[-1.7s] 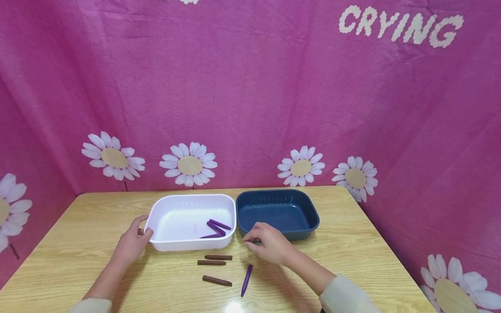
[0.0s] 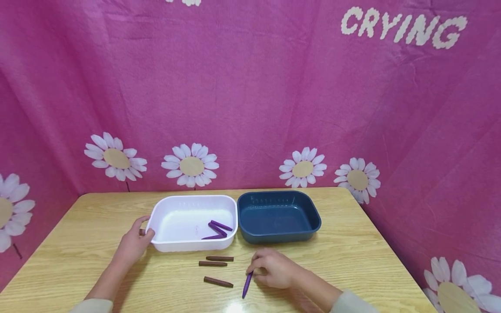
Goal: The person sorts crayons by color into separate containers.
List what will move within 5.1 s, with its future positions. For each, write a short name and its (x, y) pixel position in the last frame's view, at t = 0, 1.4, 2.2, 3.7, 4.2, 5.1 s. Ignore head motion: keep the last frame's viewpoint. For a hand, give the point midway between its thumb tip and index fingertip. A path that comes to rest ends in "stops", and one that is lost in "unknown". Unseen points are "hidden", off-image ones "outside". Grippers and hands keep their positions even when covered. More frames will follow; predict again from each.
purple crayon: (247, 283) (246, 280) (249, 276) (243, 250) (239, 246) (233, 232)
right hand: (254, 269) (256, 272) (258, 270) (253, 247) (250, 243) (243, 232)

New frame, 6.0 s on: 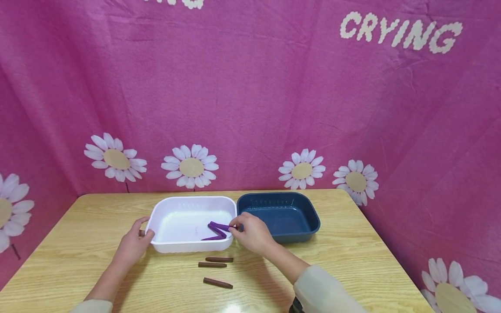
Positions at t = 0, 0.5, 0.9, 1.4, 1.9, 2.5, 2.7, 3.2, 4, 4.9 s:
purple crayon: (226, 227) (220, 223) (216, 224) (209, 223) hidden hidden hidden hidden hidden hidden
right hand: (234, 226) (230, 223) (227, 223) (218, 223) (220, 223) (228, 218) (233, 217) (247, 216) (270, 217) (303, 209)

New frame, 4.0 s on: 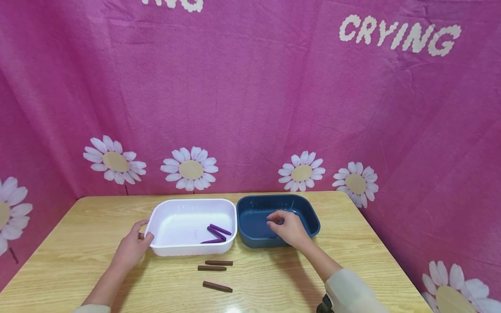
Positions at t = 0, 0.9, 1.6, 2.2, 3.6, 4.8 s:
left hand: (157, 224) (157, 224) (157, 223) (157, 223) (175, 222) (210, 259)
right hand: (270, 219) (303, 212) (313, 211) stops

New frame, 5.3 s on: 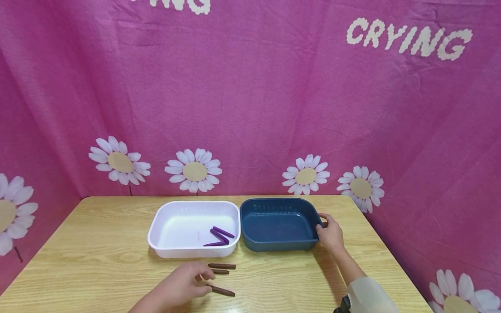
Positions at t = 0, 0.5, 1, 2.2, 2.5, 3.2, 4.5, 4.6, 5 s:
brown crayon: (220, 290) (220, 290) (221, 291) (222, 277) (224, 272) (226, 260) (232, 241) (234, 239) (237, 236)
left hand: (218, 280) (218, 286) (218, 288) (220, 275) (220, 269) (222, 259) (231, 240) (232, 239) (235, 236)

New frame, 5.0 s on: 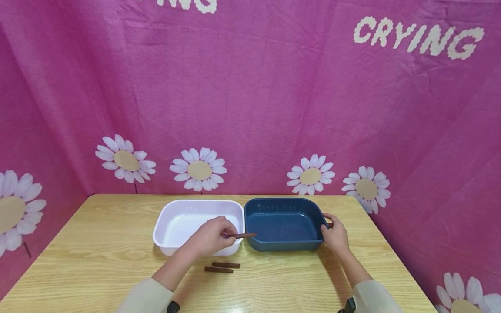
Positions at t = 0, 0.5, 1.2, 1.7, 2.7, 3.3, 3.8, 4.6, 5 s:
brown crayon: (242, 236) (249, 230) (255, 225) (263, 225) (273, 228) hidden hidden hidden hidden
left hand: (239, 236) (246, 230) (254, 225) (262, 224) (271, 227) (267, 224) (263, 225) (255, 227) (252, 229)

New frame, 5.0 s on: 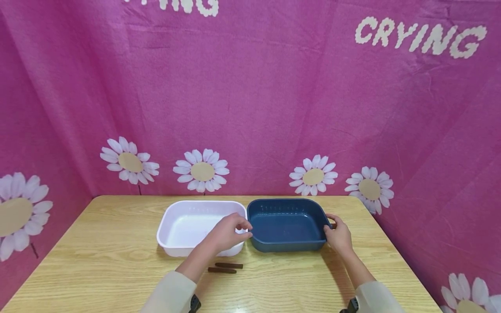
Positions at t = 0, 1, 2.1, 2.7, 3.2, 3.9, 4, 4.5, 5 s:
left hand: (254, 229) (245, 240) (224, 262) (218, 264) (218, 265) (220, 268) stops

